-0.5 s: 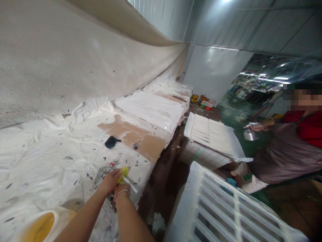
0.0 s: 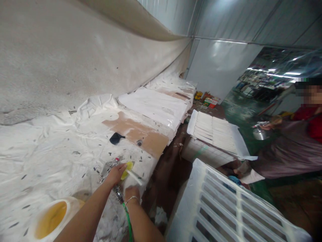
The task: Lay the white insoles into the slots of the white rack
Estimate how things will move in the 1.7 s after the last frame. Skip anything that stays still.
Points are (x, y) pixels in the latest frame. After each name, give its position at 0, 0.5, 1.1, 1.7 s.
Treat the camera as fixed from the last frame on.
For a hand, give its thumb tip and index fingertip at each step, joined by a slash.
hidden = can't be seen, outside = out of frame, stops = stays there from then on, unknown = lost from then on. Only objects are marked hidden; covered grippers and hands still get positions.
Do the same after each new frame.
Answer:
metal spray gun with yellow lid and green hose: (120, 172) (118, 169) (116, 166) (56, 181)

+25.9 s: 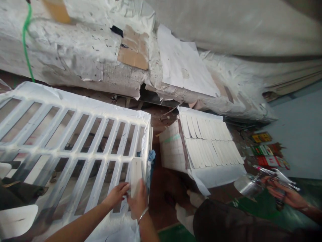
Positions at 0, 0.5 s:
white insole: (136, 183) (133, 189)
right hand: (130, 195)/(142, 180) (138, 192)/(137, 192)

